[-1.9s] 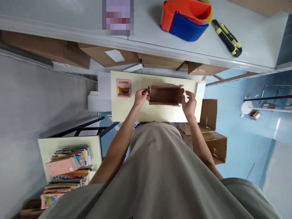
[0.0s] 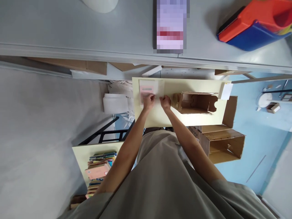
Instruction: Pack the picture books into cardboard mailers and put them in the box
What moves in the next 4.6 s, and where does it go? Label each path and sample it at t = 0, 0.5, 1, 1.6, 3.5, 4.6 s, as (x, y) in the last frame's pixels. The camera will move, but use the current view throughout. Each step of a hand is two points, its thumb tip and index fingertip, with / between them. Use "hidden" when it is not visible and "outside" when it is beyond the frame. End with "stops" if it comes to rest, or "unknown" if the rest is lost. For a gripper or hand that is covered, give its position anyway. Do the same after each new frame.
small pink picture book: (146, 93) (145, 91) (144, 92) (186, 113) (191, 103) hidden
translucent white wrapping sheet: (151, 89) (145, 89) (143, 90) (186, 113) (190, 103) hidden
small brown cardboard mailer box: (197, 103) (197, 103) (197, 103) (197, 103) (192, 102) (186, 110)
left hand: (155, 97)/(156, 97) (147, 96)/(147, 95) (142, 92)/(144, 96) (186, 118)/(196, 104) (178, 104)/(177, 99) (173, 114)/(173, 106)
right hand: (161, 97)/(161, 99) (150, 97)/(148, 97) (143, 102)/(147, 95) (193, 118)/(184, 112) (204, 104)/(199, 102) (197, 110)/(196, 102)

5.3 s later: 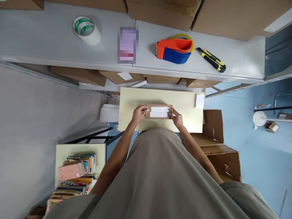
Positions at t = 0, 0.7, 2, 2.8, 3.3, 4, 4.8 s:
orange and blue tape dispenser: (175, 49) (175, 49) (150, 111) (147, 120) (152, 116) (147, 113) (145, 114)
left hand: (148, 110)/(147, 109) (150, 99)/(152, 96) (148, 121)/(148, 117) (142, 112)/(144, 114) (136, 108)/(139, 111) (145, 109)/(145, 111) (149, 115)/(146, 108)
right hand: (169, 113)/(168, 109) (173, 102)/(172, 94) (147, 119)/(152, 114) (146, 125)/(155, 123) (148, 120)/(164, 122) (145, 116)/(157, 115) (145, 116)/(156, 117)

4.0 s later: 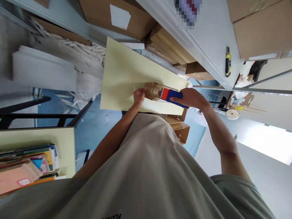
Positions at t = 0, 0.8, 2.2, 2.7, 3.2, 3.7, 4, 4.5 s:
small brown cardboard mailer box: (159, 92) (163, 95) (168, 101) (168, 102) (167, 100) (171, 99) stops
orange and blue tape dispenser: (173, 97) (170, 97) (176, 99) (178, 100) (180, 102) (199, 104) (193, 101) (184, 99)
left hand: (147, 88)/(146, 90) (154, 97)/(151, 87) (161, 100)/(163, 93) (161, 102)/(164, 96) (162, 103)/(162, 95) (163, 103)/(161, 96) (165, 103)/(161, 96) (166, 100)/(159, 95)
right hand: (168, 100)/(180, 101) (167, 99)/(178, 102) (172, 101)/(182, 102) (175, 103)/(184, 104) (179, 105)/(183, 105) (198, 107)/(204, 109) (193, 104)/(195, 104) (184, 102)/(185, 98)

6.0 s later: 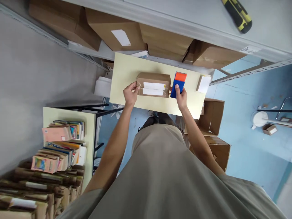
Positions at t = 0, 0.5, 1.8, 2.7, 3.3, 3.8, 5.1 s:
small brown cardboard mailer box: (154, 85) (150, 79) stops
orange and blue tape dispenser: (178, 85) (170, 94) (166, 113) (178, 108) (174, 113) (171, 117) (175, 95)
left hand: (140, 86)/(139, 83) (140, 89)/(134, 84) (155, 116)/(158, 114) (171, 111)/(170, 108) (167, 115)/(167, 112) (164, 118)/(165, 114) (156, 92)/(155, 93)
right hand: (177, 86)/(175, 90) (165, 98)/(167, 98) (163, 118)/(167, 114) (175, 114)/(178, 108) (172, 118)/(175, 113) (167, 122)/(173, 116) (171, 100)/(177, 93)

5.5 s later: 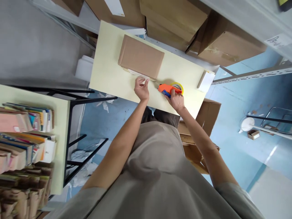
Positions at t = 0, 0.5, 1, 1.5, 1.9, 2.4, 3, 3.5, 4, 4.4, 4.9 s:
small brown cardboard mailer box: (141, 58) (142, 60) (143, 61) (141, 68) (141, 69) (145, 77) (139, 77) (139, 78) (136, 78) (138, 81) (140, 81)
orange and blue tape dispenser: (170, 90) (172, 90) (169, 92) (164, 97) (180, 78) (159, 91) (154, 99) (172, 85) (160, 96) (173, 80) (169, 75)
right hand: (165, 94)/(171, 91) (166, 94)/(171, 92) (164, 97)/(168, 93) (162, 104)/(164, 99) (176, 84)/(179, 80) (162, 95)/(158, 90) (156, 103)/(152, 101) (170, 91)/(171, 85) (164, 100)/(159, 97) (172, 88)/(173, 82) (165, 78)/(168, 76)

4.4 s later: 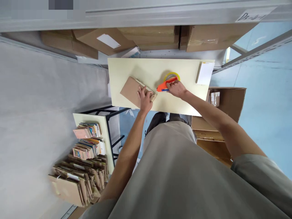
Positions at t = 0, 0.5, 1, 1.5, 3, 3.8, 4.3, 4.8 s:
small brown cardboard mailer box: (137, 93) (137, 94) (132, 96) (132, 96) (137, 91) (157, 87) (163, 78) (163, 83)
orange and blue tape dispenser: (168, 83) (161, 80) (152, 75) (113, 14) outside stops
left hand: (152, 100)/(153, 96) (154, 98)/(154, 94) (128, 81)/(134, 82) (35, 6)/(75, 18) (132, 71)/(128, 78) (148, 87)/(143, 94) (149, 91)/(148, 89) (143, 85)/(149, 79)
right hand: (168, 91)/(169, 84) (157, 85)/(161, 81) (146, 81)/(157, 78) (92, 27)/(127, 17) (157, 92)/(152, 97) (169, 85)/(174, 93) (173, 90)/(177, 84) (193, 85)/(198, 73)

